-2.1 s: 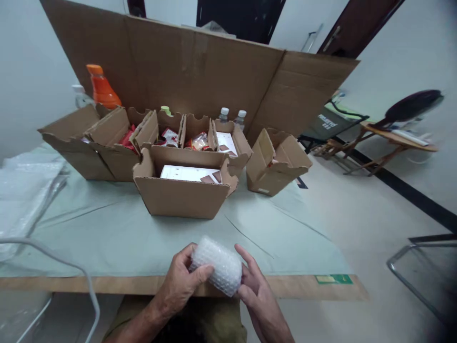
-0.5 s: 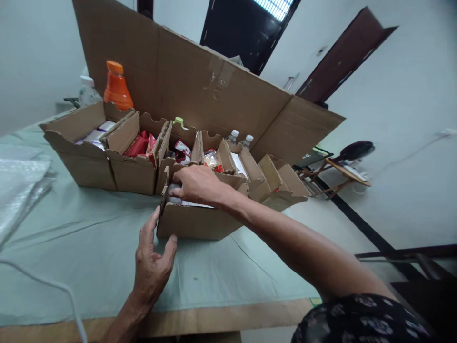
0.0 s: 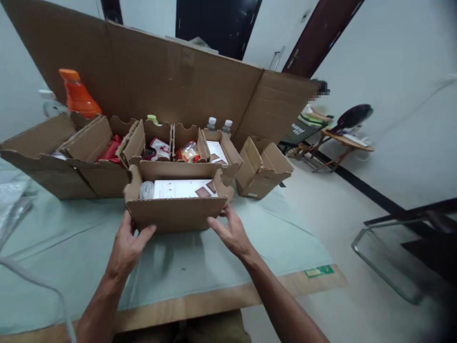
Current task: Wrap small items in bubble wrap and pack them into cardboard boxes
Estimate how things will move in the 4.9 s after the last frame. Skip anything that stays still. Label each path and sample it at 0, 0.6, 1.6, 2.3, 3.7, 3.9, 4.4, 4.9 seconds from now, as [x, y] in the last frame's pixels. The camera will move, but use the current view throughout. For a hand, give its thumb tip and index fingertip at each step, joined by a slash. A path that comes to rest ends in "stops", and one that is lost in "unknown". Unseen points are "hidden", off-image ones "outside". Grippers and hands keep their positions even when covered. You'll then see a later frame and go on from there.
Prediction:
bubble wrap roll: [146, 191] [152, 207] hidden [201, 250] [241, 225] [246, 225] [248, 224] [240, 220]
cardboard bin with white carton: [179, 202] [195, 219] hidden [225, 233] [252, 209] [258, 209] [259, 210] [247, 206]
cardboard bin with red snack packet: [261, 169] [261, 169] [268, 172] [274, 171] stops
left hand: [152, 220]/[139, 200] [162, 256]/[147, 230] unknown
right hand: [213, 217]/[216, 201] [239, 241]/[235, 223] [277, 181]/[270, 175] [270, 224]/[258, 211] [273, 197]/[262, 186] [278, 198]/[263, 186] [274, 199]/[259, 184] [269, 200]/[258, 189]

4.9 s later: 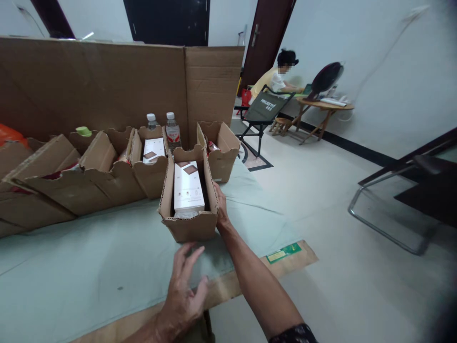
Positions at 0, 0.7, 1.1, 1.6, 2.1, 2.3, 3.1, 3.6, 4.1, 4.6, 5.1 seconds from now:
bubble wrap roll: [187, 213] [192, 215] [194, 190] hidden hidden hidden hidden hidden hidden hidden hidden
cardboard bin with white carton: [189, 197] [193, 197] [194, 181] [191, 164] [190, 160] [182, 157] stops
cardboard bin with red snack packet: [218, 152] [223, 151] [229, 158] [222, 157] [223, 156] [222, 152] stops
cardboard bin with orange snack packets: [114, 167] [114, 167] [114, 167] [114, 167] [114, 167] [114, 167] [114, 167] [114, 167] [112, 170] [113, 167] [105, 171]
left hand: [198, 273]/[203, 248] [198, 261]/[202, 239] [202, 235]/[204, 217] [199, 206]/[201, 194] [193, 200]/[197, 194] [186, 205]/[191, 201] [113, 233]/[119, 226] [119, 235]/[126, 229] [120, 236]/[128, 230] [124, 237]/[131, 230] [126, 237]/[133, 230]
right hand: [210, 186]/[204, 176] [225, 160]/[221, 160] [227, 170]/[223, 170] [220, 167]/[217, 166] [221, 168]/[219, 164] [241, 170]/[250, 155] [206, 187]/[203, 184] [115, 166]/[112, 164] [106, 171]/[103, 167] [107, 174]/[104, 177] [94, 180]/[97, 179]

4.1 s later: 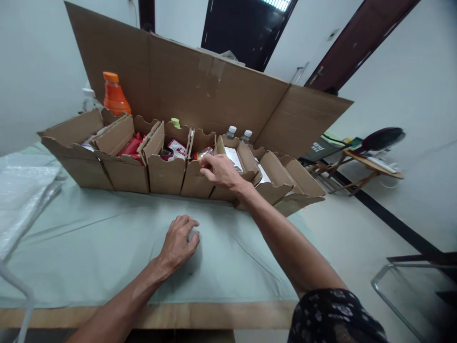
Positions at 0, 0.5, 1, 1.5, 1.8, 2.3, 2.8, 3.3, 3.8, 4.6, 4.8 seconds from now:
cardboard bin with white carton: [236, 164] [236, 164] [236, 164] [236, 164] [236, 164] [236, 164] [236, 164] [236, 164] [236, 164] [236, 164] [228, 171]
cardboard bin with red snack packet: [297, 187] [297, 187] [297, 187] [297, 187] [297, 187] [297, 187] [297, 187] [291, 192] [284, 191] [286, 186] [286, 186]
left hand: [193, 231]/[199, 227] [195, 233]/[201, 229] [193, 232]/[198, 228] [192, 231]/[196, 228] [192, 231]/[196, 228] [192, 231]/[195, 228] [202, 231]/[202, 224] [246, 224]/[243, 203] [244, 224]/[244, 208] [200, 235]/[202, 229] [198, 232]/[200, 226]
right hand: [200, 170]/[197, 165] [196, 171]/[191, 172] [188, 173]/[186, 172] [205, 163]/[200, 155] [230, 178]/[226, 173] [257, 179]/[254, 166] [339, 217]/[335, 214] [295, 192]/[285, 192] [289, 193]/[280, 196] [254, 181]/[251, 167] [236, 180]/[232, 177]

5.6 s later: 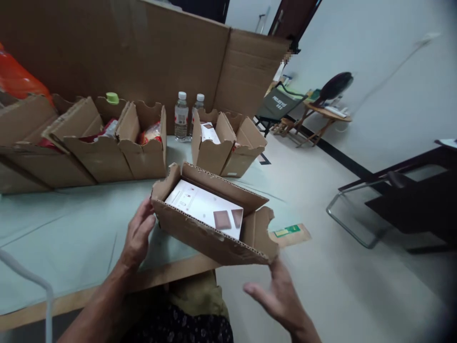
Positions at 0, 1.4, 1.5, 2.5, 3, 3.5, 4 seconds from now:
cardboard bin with white carton: [211, 219] [171, 198] [167, 196] [162, 170] stops
bubble wrap sheet: hidden hidden hidden outside outside outside [139, 228]
left hand: [156, 215]/[155, 194] [129, 228]/[117, 213] [130, 226]/[122, 213] [58, 253]/[64, 241] [55, 256]/[55, 242] [35, 263]/[45, 245] [98, 242]/[97, 238]
right hand: [246, 269]/[259, 232] [219, 207]/[223, 182] [207, 216]/[210, 200] [82, 230]/[63, 239] outside [3, 212]/outside [190, 247]/[190, 228]

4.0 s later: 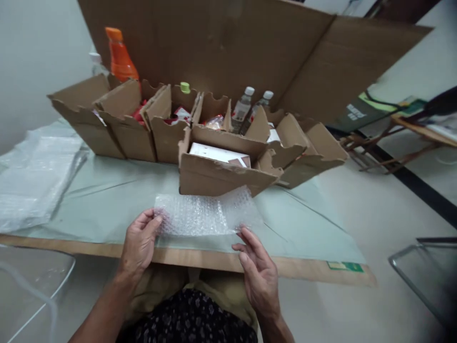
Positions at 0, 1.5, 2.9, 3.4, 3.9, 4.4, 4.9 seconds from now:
bubble wrap sheet: [204, 214] [209, 225] [146, 222] [139, 208] [140, 202] [145, 209] [146, 218]
left hand: [163, 215]/[159, 211] [162, 202]/[151, 185] [128, 189]/[123, 173] [130, 247]/[136, 233] [133, 222]/[127, 205] [134, 226]/[137, 218] [137, 232]/[143, 224]
right hand: [242, 248]/[243, 229] [254, 212]/[250, 200] [171, 254]/[165, 229] [159, 237]/[160, 220] [155, 229]/[147, 226] [157, 226]/[151, 221] [161, 233]/[154, 225]

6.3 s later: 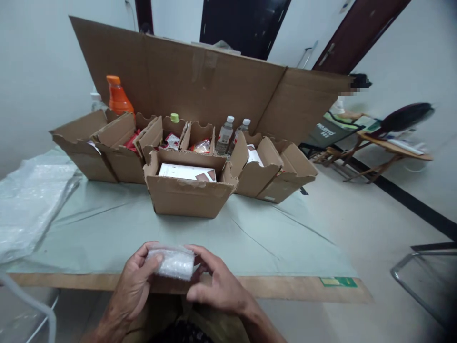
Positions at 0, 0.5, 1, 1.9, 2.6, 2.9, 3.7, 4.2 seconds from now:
cardboard bin with white carton: [190, 187] [190, 187] [190, 187] [190, 187] [191, 188] [137, 214] [217, 219] [238, 210]
bubble wrap sheet: [172, 262] [238, 166] [223, 176] [222, 180] [224, 182] [194, 213] [242, 246] [238, 239]
left hand: [166, 252]/[164, 249] [167, 242]/[167, 236] [170, 248]/[172, 243] [169, 246]/[172, 245] [174, 210]/[163, 194] [129, 242]/[116, 219] [204, 261]/[191, 229] [220, 256]/[213, 224]
right hand: [184, 287]/[182, 252] [250, 172]/[244, 164] [226, 175]/[224, 177] [222, 176]/[221, 180] [222, 212]/[224, 197] [201, 251]/[209, 215] [254, 254]/[248, 228] [247, 261]/[253, 238]

